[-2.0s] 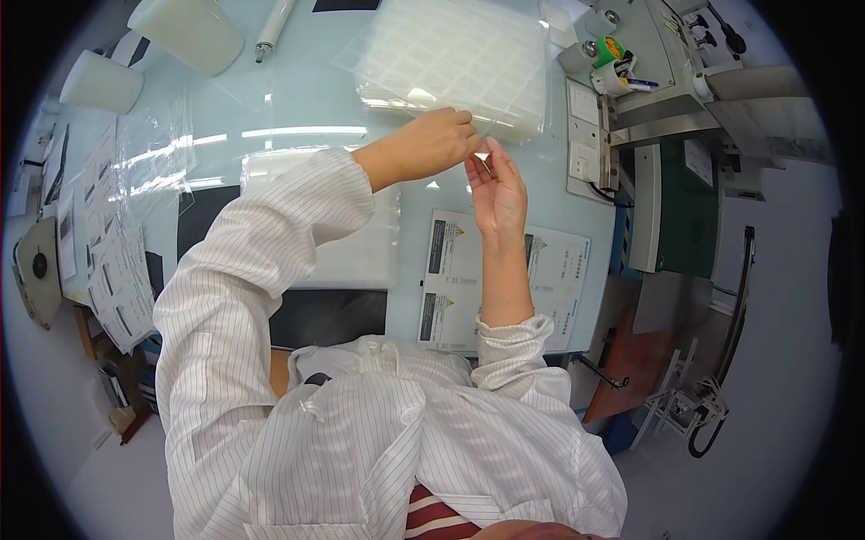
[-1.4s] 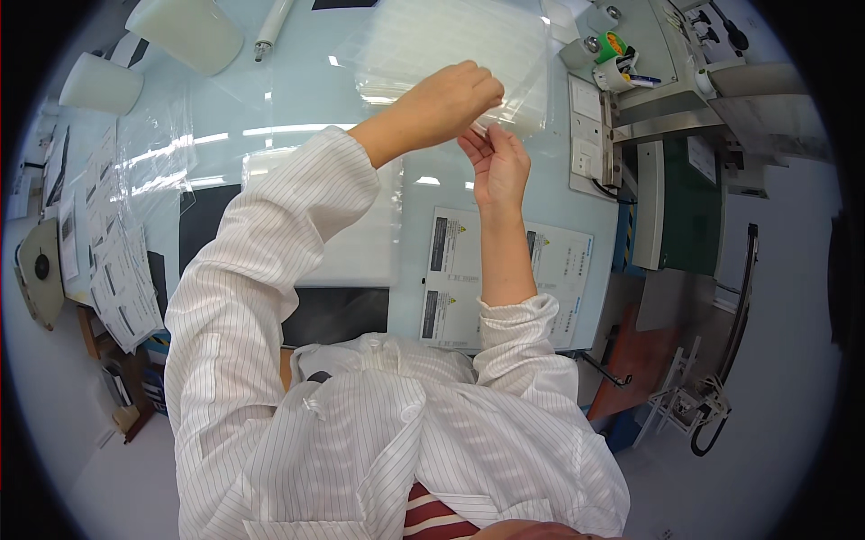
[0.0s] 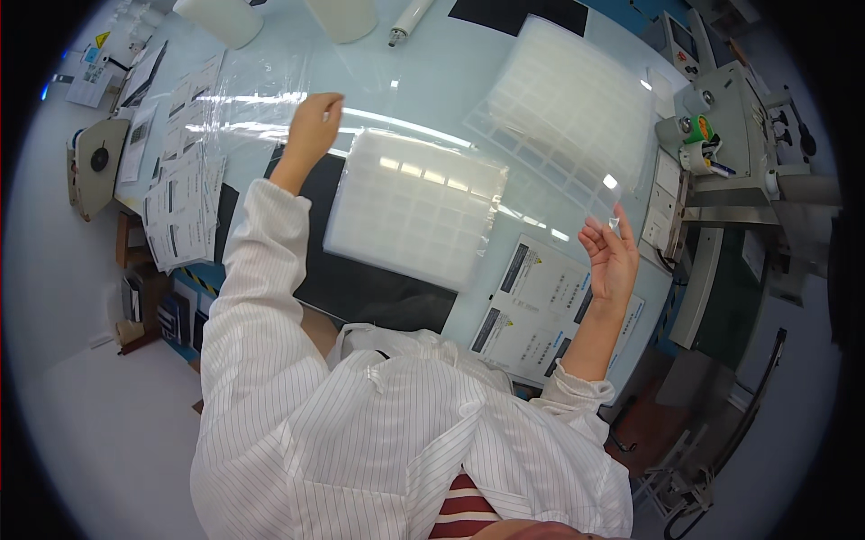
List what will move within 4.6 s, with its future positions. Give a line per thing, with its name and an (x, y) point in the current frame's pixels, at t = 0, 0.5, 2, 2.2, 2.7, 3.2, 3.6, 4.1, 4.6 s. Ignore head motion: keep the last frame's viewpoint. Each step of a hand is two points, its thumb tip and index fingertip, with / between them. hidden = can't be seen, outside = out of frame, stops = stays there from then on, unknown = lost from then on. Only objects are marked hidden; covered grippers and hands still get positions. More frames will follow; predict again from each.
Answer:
clear grid-patterned plastic sheet: (557, 128) (509, 181) (567, 252) stops
clear grid-patterned plastic sheet: hidden (572, 111) (585, 112) (596, 120) (590, 131) (593, 131) (595, 122) (580, 121) (563, 125)
thin transparent protective film: hidden hidden (595, 117) (613, 128) (608, 140) (608, 140) (604, 75) (310, 40) (268, 98)
left hand: (339, 106)/(341, 97) (431, 125)/(423, 129) (537, 155)/(544, 148) (592, 178)/(604, 171) (586, 190)/(597, 186) (591, 183)/(601, 181) outside outside (284, 126)/(291, 103)
right hand: (607, 226)/(613, 205) (565, 255)/(586, 224) (635, 182)/(629, 183) (625, 190)/(619, 188) (612, 200)/(604, 187) (606, 192)/(596, 184) (597, 192)/(588, 191) (609, 208)/(601, 206) (600, 204)/(601, 193)

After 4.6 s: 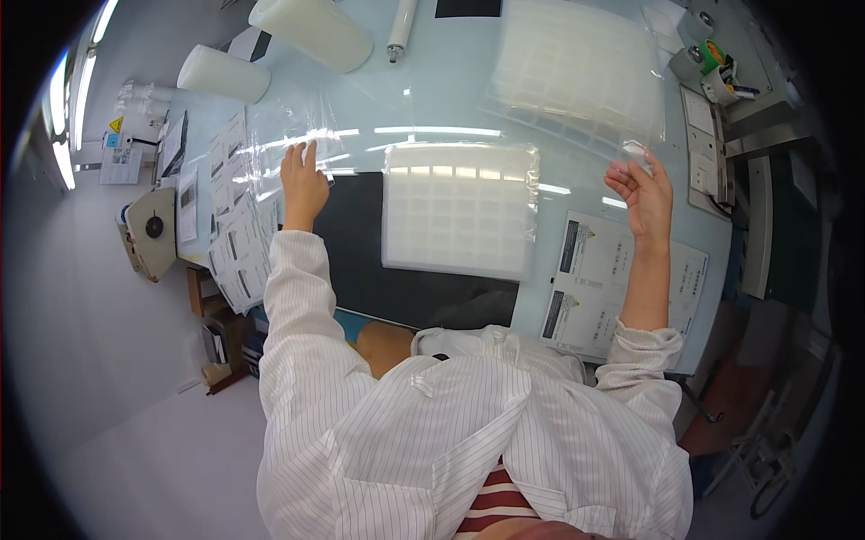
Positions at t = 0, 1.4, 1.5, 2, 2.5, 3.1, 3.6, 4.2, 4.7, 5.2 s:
clear grid-patterned plastic sheet: (570, 89) (458, 206) stops
clear grid-patterned plastic sheet: hidden (581, 69) (581, 69) (581, 69) (571, 57) (575, 67) (573, 74) (572, 74) (569, 77) (561, 102)
thin transparent protective film: (291, 142) (310, 130) (310, 130) (310, 130) (310, 130) (310, 130) (310, 130) (310, 130) hidden hidden
thin transparent protective film: hidden hidden hidden (584, 62) (572, 57) (575, 67) (573, 74) (569, 74) (452, 33) (279, 132)
left hand: (318, 160)/(318, 139) (381, 212)/(378, 211) (379, 211)/(373, 206) (513, 128)/(519, 111) (616, 125)/(614, 90) (589, 134)/(598, 115) (600, 159)/(613, 146) (596, 153)/(605, 145) outside (207, 125)/(215, 118)
right hand: (634, 161)/(634, 149) (519, 266)/(542, 234) (530, 252)/(553, 222) (659, 132)/(663, 130) (645, 129)/(640, 122) (640, 141)/(633, 138) (631, 158)/(616, 150) (627, 153)/(615, 147) (622, 157)/(616, 159) (644, 168)/(640, 168)

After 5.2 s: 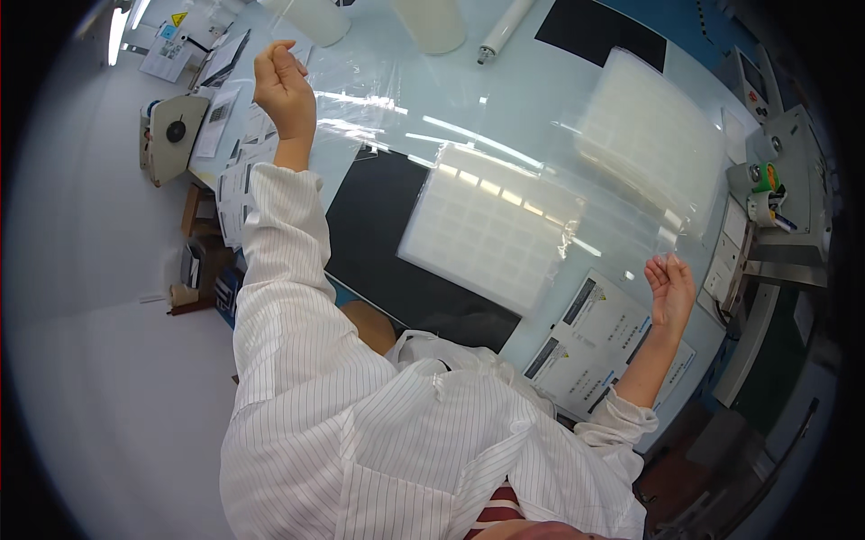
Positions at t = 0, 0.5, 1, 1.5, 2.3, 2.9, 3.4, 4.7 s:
clear grid-patterned plastic sheet: (624, 169) (618, 173) (560, 200) (495, 228) (519, 248) stops
clear grid-patterned plastic sheet: hidden hidden (649, 151) (649, 151) (663, 155) (677, 169) (679, 172) (669, 167)
thin transparent protective film: hidden hidden hidden hidden (650, 147) (654, 155) (649, 151) (374, 85)
left hand: (281, 50)/(292, 47) (485, 120)/(488, 128) (497, 151)/(505, 160) (423, 194)/(419, 199) (559, 172)/(558, 166) (652, 217)/(659, 216) (647, 214)/(655, 215) (355, 96)/(361, 85)
right hand: (673, 256)/(668, 254) (673, 260)/(671, 245) (625, 282)/(641, 254) (528, 306)/(552, 282) (692, 232)/(690, 237) (681, 237)/(677, 226) (676, 234)/(669, 216) (683, 249)/(678, 242)

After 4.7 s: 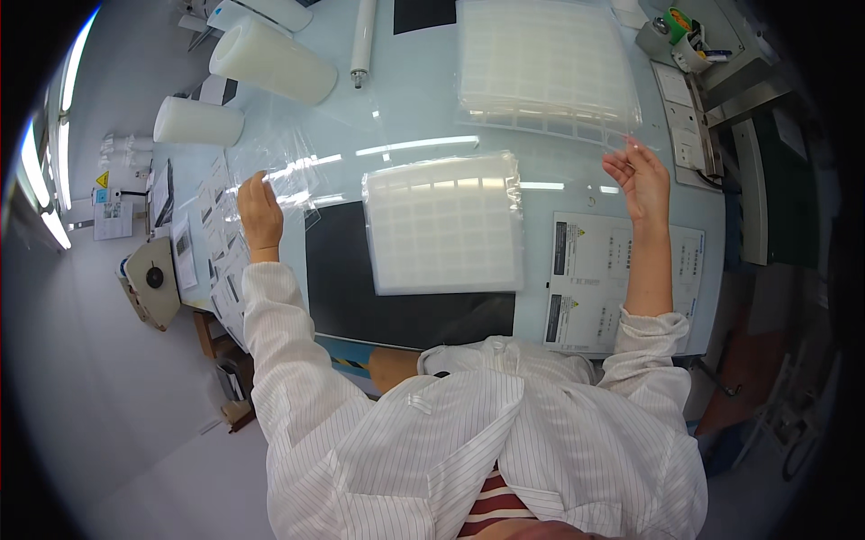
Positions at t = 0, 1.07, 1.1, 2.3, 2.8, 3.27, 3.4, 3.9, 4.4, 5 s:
clear grid-patterned plastic sheet: (551, 78) (445, 222) stops
clear grid-patterned plastic sheet: hidden (553, 87) (553, 87) (540, 66) (550, 71) (545, 76) (546, 75) (560, 73) (552, 80) (544, 81)
thin transparent protective film: hidden hidden hidden (558, 66) (582, 75) (576, 82) (578, 82) (606, 60) (279, 136) (271, 180)
left hand: (266, 184)/(264, 172) (371, 247)/(375, 250) (372, 248)/(375, 252) (579, 121)/(589, 100) (586, 132)/(597, 105) (588, 133)/(592, 123) (586, 131)/(586, 122) (550, 19)/(548, 19) (200, 104)/(211, 97) (320, 169)/(316, 146)
right hand: (629, 144)/(621, 139) (514, 269)/(516, 241) (514, 270)/(517, 243) (626, 112)/(626, 111) (617, 127)/(611, 126) (615, 137)/(604, 130) (616, 139)/(606, 131) (605, 131)/(596, 134) (636, 151)/(630, 152) (642, 154)/(633, 143)

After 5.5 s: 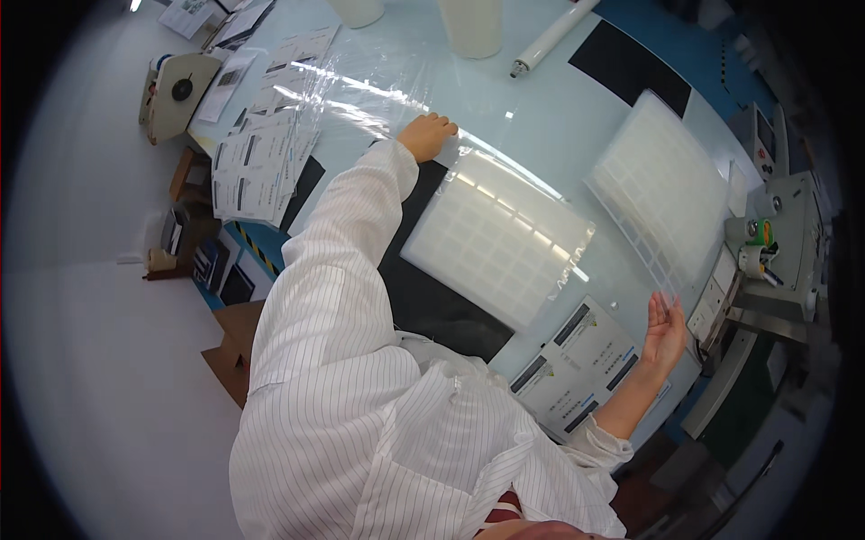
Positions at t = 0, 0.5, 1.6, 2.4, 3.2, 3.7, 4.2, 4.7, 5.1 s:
clear grid-patterned plastic sheet: (651, 200) (654, 199) (655, 200) (652, 200) (567, 235) (510, 243) (556, 289) stops
thin transparent protective film: (385, 101) (376, 100) (349, 105) (373, 100) (407, 96) stops
left hand: (438, 138)/(454, 130) (432, 78)/(441, 73) (332, 77)/(337, 75) (404, 135)/(406, 112) (479, 189)/(482, 185) (417, 225)/(416, 223) (607, 225)/(621, 218) (657, 268)/(676, 258) (647, 266)/(655, 261)
right hand: (673, 307)/(673, 295) (675, 308)/(676, 294) (676, 306)/(673, 293) (673, 311)/(678, 295) (588, 314)/(605, 289) (525, 324)/(549, 305) (690, 270)/(695, 272) (666, 277)/(665, 267) (657, 283)/(653, 271)

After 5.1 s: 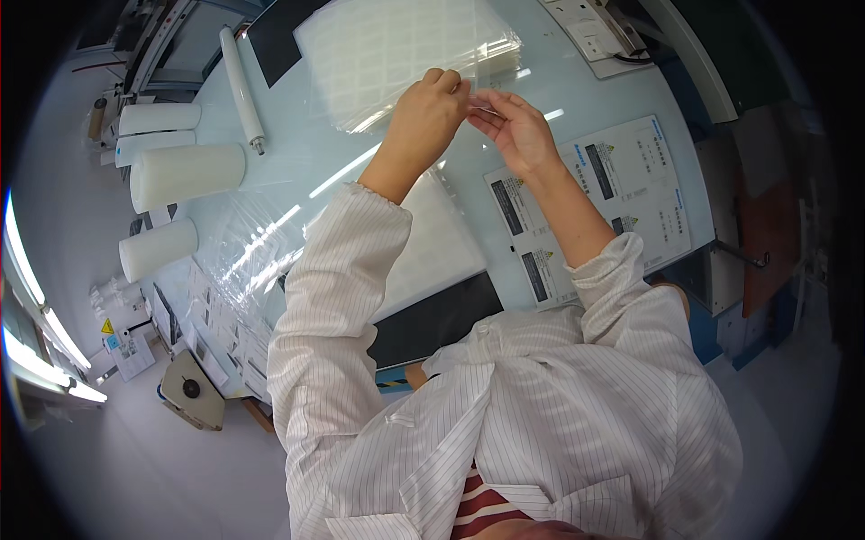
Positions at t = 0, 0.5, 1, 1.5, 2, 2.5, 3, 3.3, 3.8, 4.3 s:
clear grid-patterned plastic sheet: (400, 57) (398, 63) (395, 56) (394, 58) (388, 50) (390, 38) (385, 51) (395, 52) (379, 67) (402, 158)
thin transparent protective film: (400, 57) (398, 64) (395, 58) (394, 59) (377, 46) (344, 40) (216, 207) (215, 277) (229, 277) (246, 257)
left hand: (463, 103)/(461, 91) (451, 105)/(462, 91) (453, 101)/(464, 91) (453, 91)/(466, 81) (420, 51)/(423, 42) outside (127, 208)/(127, 197) (168, 305)/(167, 294) (262, 256)/(254, 248) (319, 175)/(320, 180)
right hand: (495, 93)/(479, 93) (493, 90)/(476, 90) (493, 87)/(475, 85) (479, 86)/(469, 77) (451, 55)/(454, 53) (463, 62)/(468, 70) (492, 60)/(496, 68) (504, 61)/(503, 61) (490, 78)/(484, 66) (502, 151)/(493, 118)

